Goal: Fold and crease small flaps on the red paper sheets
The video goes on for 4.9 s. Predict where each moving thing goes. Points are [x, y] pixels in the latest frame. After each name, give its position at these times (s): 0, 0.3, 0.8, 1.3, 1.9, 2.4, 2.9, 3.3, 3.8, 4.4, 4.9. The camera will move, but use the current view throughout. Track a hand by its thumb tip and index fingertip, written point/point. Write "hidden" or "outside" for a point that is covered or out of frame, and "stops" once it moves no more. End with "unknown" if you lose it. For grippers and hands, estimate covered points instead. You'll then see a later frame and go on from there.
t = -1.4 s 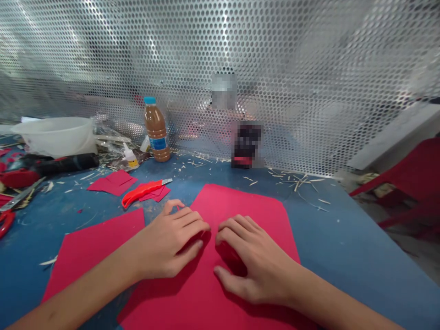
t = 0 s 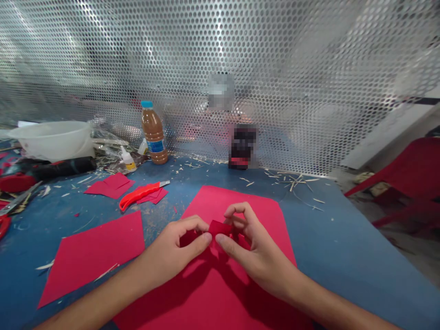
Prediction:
small folded red paper: [218, 231] [211, 230] [211, 244] [218, 246] [214, 236] [211, 229] [216, 235] [211, 229] [207, 237] [204, 239] [206, 227]
left hand: [211, 233]/[208, 242] [212, 234]/[197, 243] [217, 251]/[200, 256] [221, 260]/[201, 265] [214, 237]/[207, 230] [209, 236]/[207, 223] [213, 234]/[208, 241] [208, 227]/[205, 226] [209, 228]/[207, 236] [212, 231]/[209, 238] [212, 228]/[205, 239]
right hand: [220, 233]/[227, 222] [222, 230]/[236, 238] [206, 269]/[215, 247] [213, 259]/[219, 251] [223, 227]/[230, 214] [221, 233]/[220, 235] [224, 226]/[225, 238] [220, 230]/[219, 240] [216, 240]/[217, 251] [214, 245]/[220, 258] [224, 234]/[226, 226]

